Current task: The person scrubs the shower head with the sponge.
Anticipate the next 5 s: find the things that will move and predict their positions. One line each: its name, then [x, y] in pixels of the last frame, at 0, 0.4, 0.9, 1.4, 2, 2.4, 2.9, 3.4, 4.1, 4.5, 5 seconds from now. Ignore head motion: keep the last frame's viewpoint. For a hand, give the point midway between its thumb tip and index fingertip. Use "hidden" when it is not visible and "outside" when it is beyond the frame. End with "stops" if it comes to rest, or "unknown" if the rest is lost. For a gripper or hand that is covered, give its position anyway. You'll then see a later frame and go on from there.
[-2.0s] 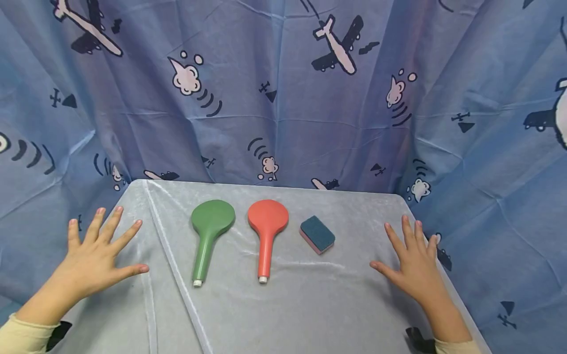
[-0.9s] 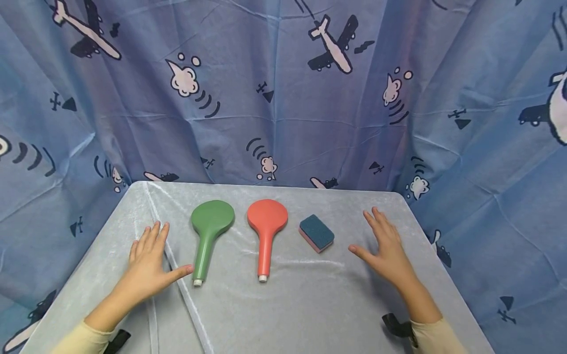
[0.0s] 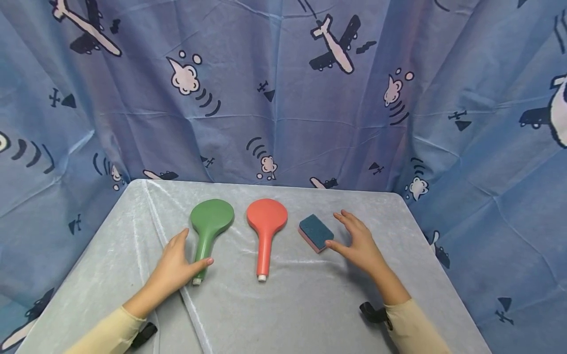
green shower head: [209, 227] [209, 227] [209, 228] [206, 226] [204, 221] [201, 213] [213, 199] [234, 204] [245, 207] stops
blue and pink sponge: [316, 233] [316, 233] [316, 233] [316, 233] [316, 233] [320, 224] [324, 209] [314, 203] [300, 211] [304, 206] [303, 205]
left hand: [209, 243] [212, 245] [217, 253] [208, 248] [198, 241] [194, 237] [205, 224] [221, 228] [230, 232] stops
right hand: [339, 228] [332, 231] [328, 238] [327, 238] [329, 235] [332, 229] [337, 217] [329, 213] [315, 222] stops

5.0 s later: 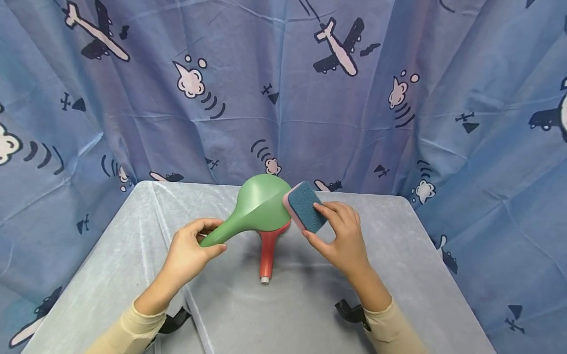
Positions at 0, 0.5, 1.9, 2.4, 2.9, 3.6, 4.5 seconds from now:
green shower head: [250, 211] [250, 214] [255, 221] [258, 226] [260, 230] [264, 234] [256, 230]
blue and pink sponge: [305, 207] [301, 209] [278, 227] [285, 221] [284, 223] [303, 207] [280, 225]
left hand: [234, 235] [236, 236] [243, 241] [244, 243] [246, 245] [249, 248] [246, 244]
right hand: [315, 222] [312, 222] [296, 236] [303, 230] [302, 232] [313, 221] [300, 234]

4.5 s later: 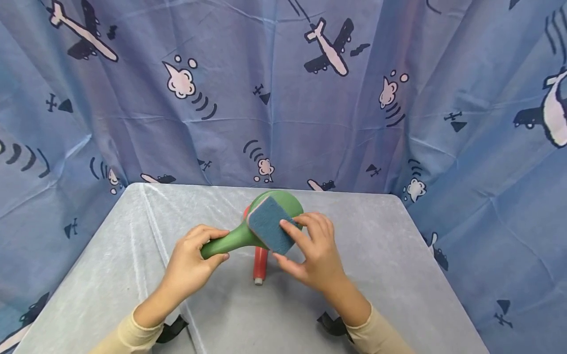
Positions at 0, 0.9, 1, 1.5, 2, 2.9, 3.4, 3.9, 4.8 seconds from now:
green shower head: [248, 230] [247, 211] [247, 211] [247, 210] [249, 216] [254, 218] [255, 214] [255, 215] [250, 215]
blue and pink sponge: [272, 225] [302, 204] [294, 211] [290, 213] [287, 215] [298, 209] [279, 235] [312, 201] [306, 206]
left hand: [238, 245] [233, 235] [233, 234] [234, 236] [239, 242] [244, 246] [243, 246] [241, 244] [235, 235]
right hand: [292, 233] [312, 217] [306, 223] [302, 228] [301, 230] [312, 226] [301, 245] [327, 211] [321, 214]

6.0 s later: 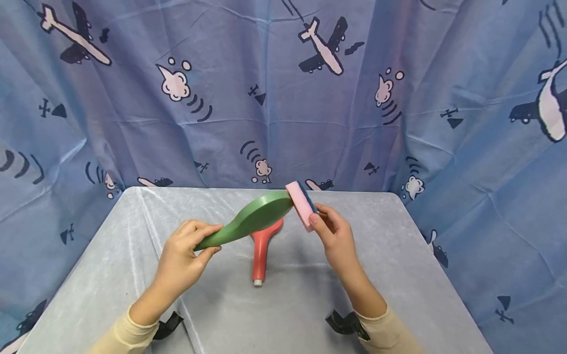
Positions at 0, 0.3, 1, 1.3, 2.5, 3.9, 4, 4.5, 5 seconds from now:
green shower head: [251, 219] [250, 219] [253, 226] [252, 224] [238, 241] [246, 232] [263, 209] [246, 219] [247, 217]
blue and pink sponge: [302, 205] [302, 205] [287, 217] [298, 207] [263, 237] [266, 228] [266, 227] [269, 224] [297, 206]
left hand: [231, 236] [229, 236] [233, 238] [233, 238] [238, 243] [241, 243] [240, 242] [234, 238] [230, 235]
right hand: [319, 211] [318, 209] [303, 223] [307, 218] [279, 245] [287, 234] unknown

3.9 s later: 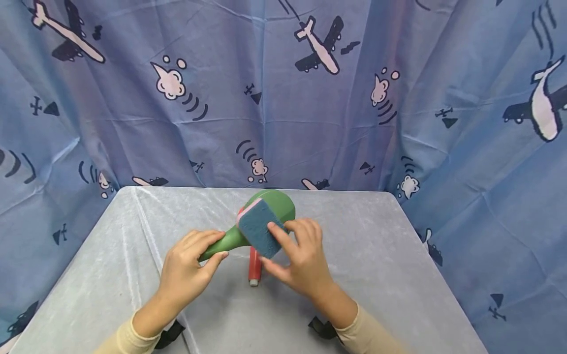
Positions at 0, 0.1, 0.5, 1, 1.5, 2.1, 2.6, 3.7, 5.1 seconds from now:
green shower head: [241, 232] [258, 208] [241, 218] [242, 217] [247, 219] [243, 226] [252, 209] [247, 213] [244, 216]
blue and pink sponge: [261, 227] [262, 226] [264, 223] [293, 205] [298, 204] [269, 229] hidden [262, 231] [265, 227]
left hand: [237, 243] [235, 242] [229, 238] [225, 234] [233, 242] [239, 245] [243, 249] [240, 248] [235, 245]

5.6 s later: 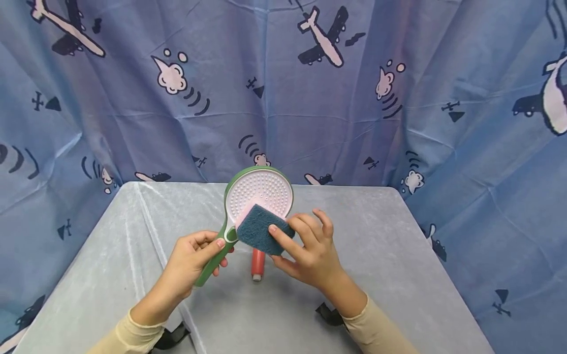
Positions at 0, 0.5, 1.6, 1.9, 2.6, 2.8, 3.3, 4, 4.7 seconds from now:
green shower head: [245, 210] [243, 211] [235, 204] [235, 203] [239, 218] [238, 226] [235, 234] [240, 248] [191, 207]
blue and pink sponge: [268, 224] [268, 224] [279, 215] [281, 213] [291, 210] [283, 214] [273, 216] [261, 223] [274, 217]
left hand: [238, 241] [236, 239] [231, 235] [232, 235] [238, 243] [241, 243] [245, 242] [240, 244] [189, 207]

